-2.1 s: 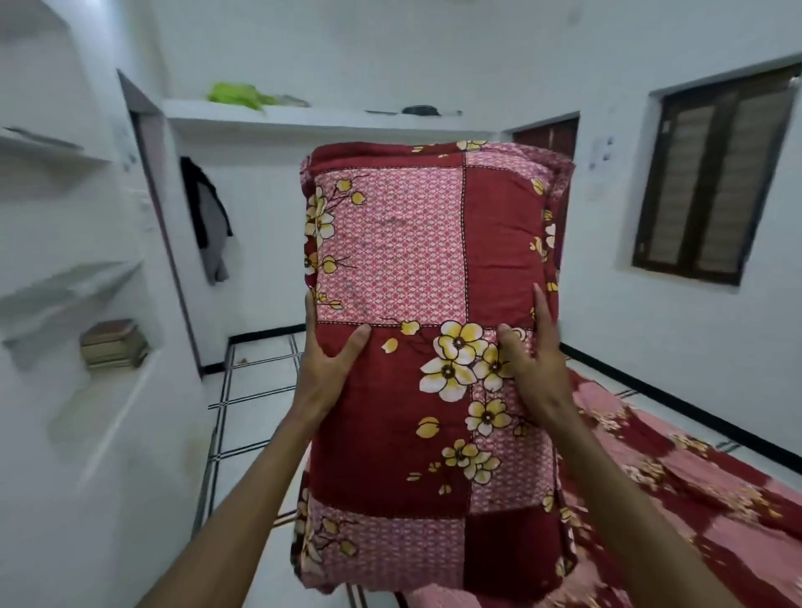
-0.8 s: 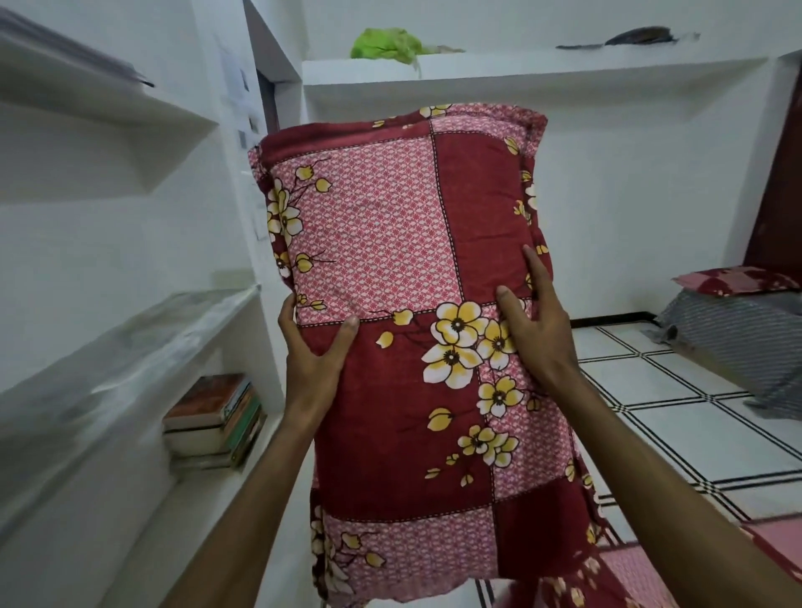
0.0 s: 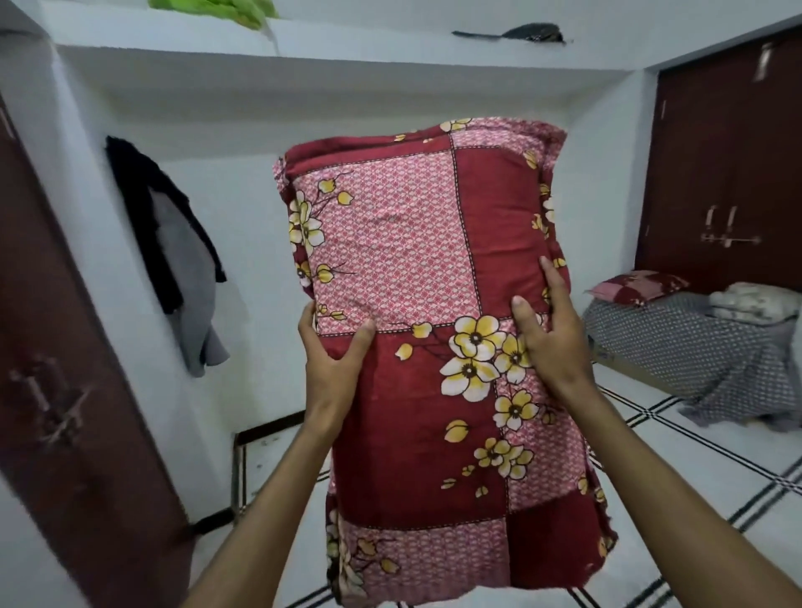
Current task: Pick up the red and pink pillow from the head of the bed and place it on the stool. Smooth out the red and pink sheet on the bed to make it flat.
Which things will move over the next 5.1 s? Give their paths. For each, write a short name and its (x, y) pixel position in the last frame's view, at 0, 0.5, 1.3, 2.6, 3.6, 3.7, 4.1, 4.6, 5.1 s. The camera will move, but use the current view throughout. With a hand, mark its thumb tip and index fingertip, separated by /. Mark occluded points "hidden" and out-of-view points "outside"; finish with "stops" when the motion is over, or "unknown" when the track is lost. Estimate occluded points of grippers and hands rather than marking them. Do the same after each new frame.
red and pink floral pillow: (446, 357) (452, 258) (535, 217) (629, 228) (656, 267) (656, 266) (652, 252) (657, 243) hidden
left hand: (370, 320)/(317, 297) (421, 242)/(400, 233) (523, 210)/(511, 205) (622, 228)/(617, 226) (654, 268)/(655, 261) (653, 267)/(654, 261) (662, 255)/(663, 256) (719, 227)/(718, 231) (801, 194)/(800, 197)
right hand: (518, 295)/(546, 254) (498, 237)/(520, 216) (571, 211)/(589, 199) (655, 232)/(669, 228) (673, 276)/(672, 278) (674, 276)/(672, 276) (680, 267)/(682, 266) (732, 235)/(733, 234) (799, 204)/(801, 201)

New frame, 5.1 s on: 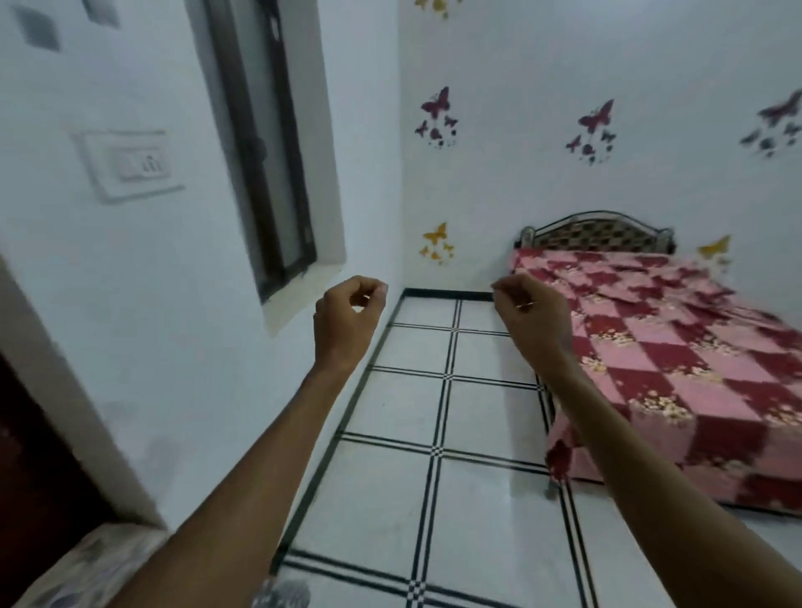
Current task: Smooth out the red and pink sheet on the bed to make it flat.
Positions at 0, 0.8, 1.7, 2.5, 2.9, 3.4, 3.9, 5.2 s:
red and pink checkered bedsheet: (664, 357) (664, 357) (664, 357) (664, 357) (664, 357) (550, 249) (542, 252) (553, 260)
left hand: (383, 287)/(385, 295) (498, 172)/(500, 172) (511, 164)/(506, 156) (520, 191)/(516, 189) (518, 221)/(516, 229) (516, 250)/(514, 256) (511, 252)/(508, 254) (547, 253)/(543, 253)
right hand: (498, 294)/(492, 288) (563, 176)/(562, 169) (544, 167)/(554, 156) (539, 196)/(549, 191) (533, 231)/(541, 232) (531, 256)/(540, 256) (529, 256)/(536, 256) (559, 253)/(565, 258)

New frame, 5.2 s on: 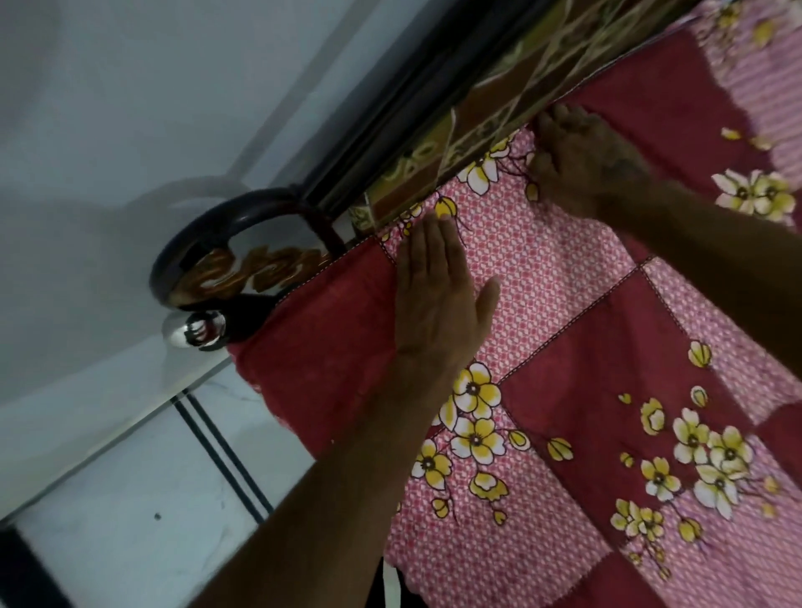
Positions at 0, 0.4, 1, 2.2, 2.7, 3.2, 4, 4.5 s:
red and pink checkered bedsheet: (576, 357) (593, 338) (573, 361) (511, 430) (507, 424) (533, 410) (633, 315) (647, 282)
left hand: (494, 273)/(439, 222) (473, 241)/(430, 200) (467, 228)/(449, 213) (260, 335)/(281, 334) unknown

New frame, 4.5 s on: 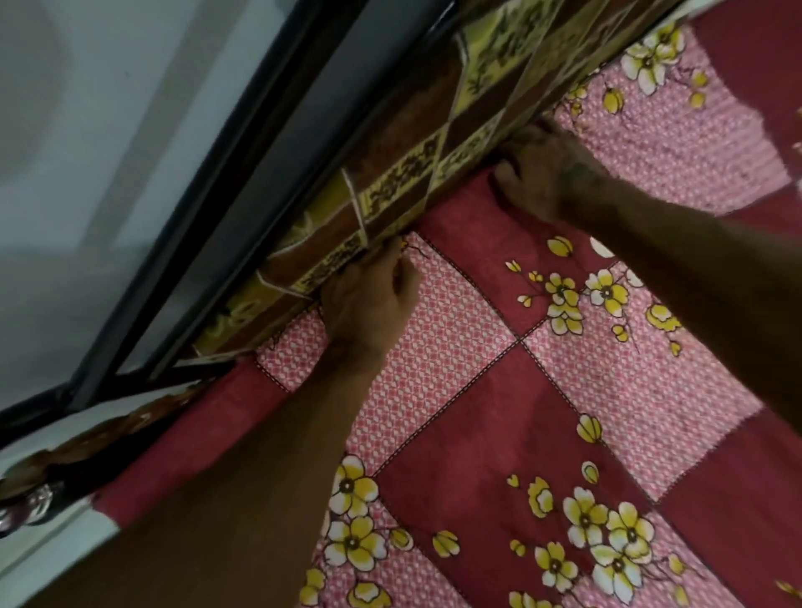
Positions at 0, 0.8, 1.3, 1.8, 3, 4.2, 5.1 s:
red and pink checkered bedsheet: (539, 376) (556, 333) (570, 358) (527, 457) (508, 559) outside outside
left hand: (401, 262)/(394, 253) (396, 267)/(386, 237) (398, 271)/(387, 241) (394, 272)/(390, 233) (268, 484)/(275, 418) outside outside
right hand: (493, 162)/(497, 153) (555, 127)/(550, 122) (564, 179)/(582, 130) (502, 392)/(523, 339) outside/(276, 529) outside outside

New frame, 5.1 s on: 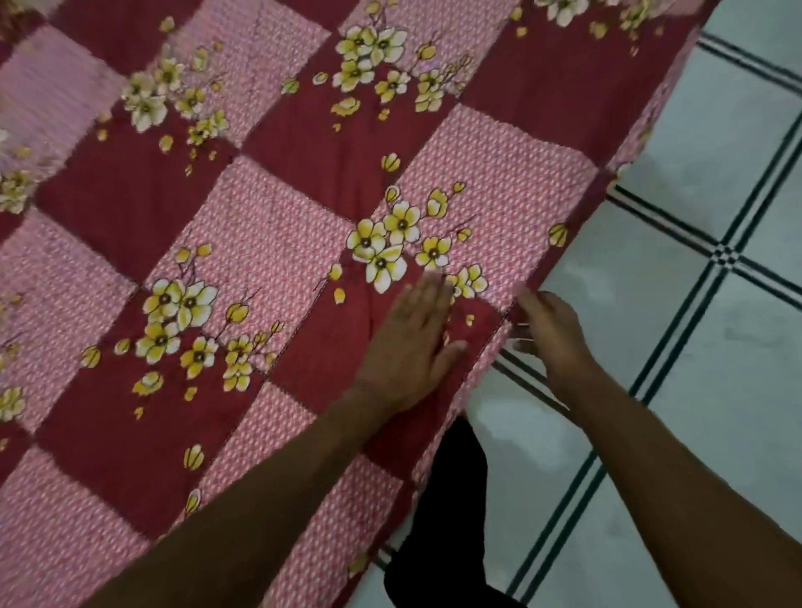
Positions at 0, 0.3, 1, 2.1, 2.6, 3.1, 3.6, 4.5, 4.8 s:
red and pink checkered bedsheet: (276, 263) (317, 181) (429, 29) outside outside outside outside outside outside
left hand: (462, 339)/(443, 282) (462, 244)/(446, 202) (601, 121)/(576, 86) (602, 38)/(582, 1) (640, 33)/outside outside outside outside outside
right hand: (517, 283)/(506, 296) (537, 301)/(533, 300) (647, 165)/(659, 153) (719, 162)/(713, 169) (720, 39)/(709, 47) outside outside outside outside

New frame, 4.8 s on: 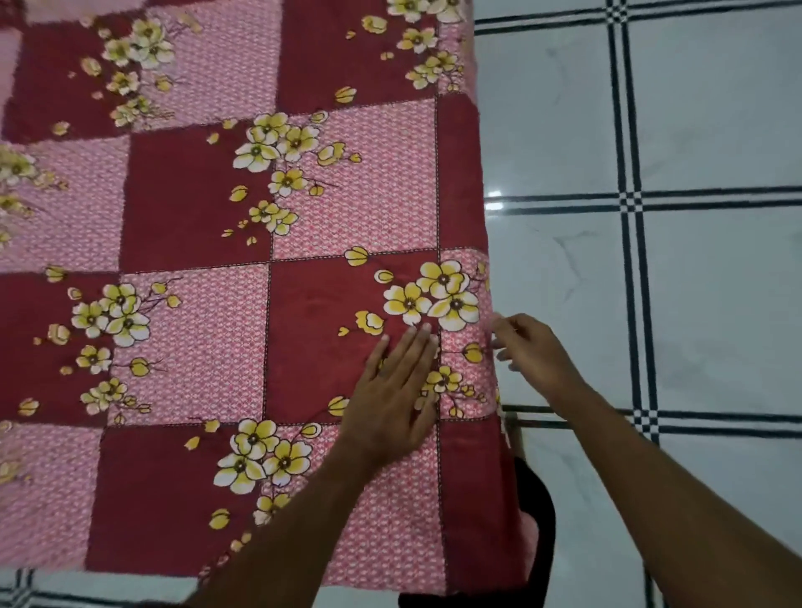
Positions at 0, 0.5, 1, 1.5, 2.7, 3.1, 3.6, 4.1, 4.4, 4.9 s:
red and pink checkered bedsheet: (238, 288) (241, 292) (251, 178) (266, 20) outside outside outside outside outside outside
left hand: (433, 390)/(429, 335) (433, 389)/(428, 336) (391, 208)/(341, 194) (342, 34)/(301, 46) outside outside outside outside outside outside
right hand: (490, 314)/(490, 334) (489, 299)/(496, 318) (508, 120)/(495, 162) outside/(480, 11) outside outside outside outside outside outside

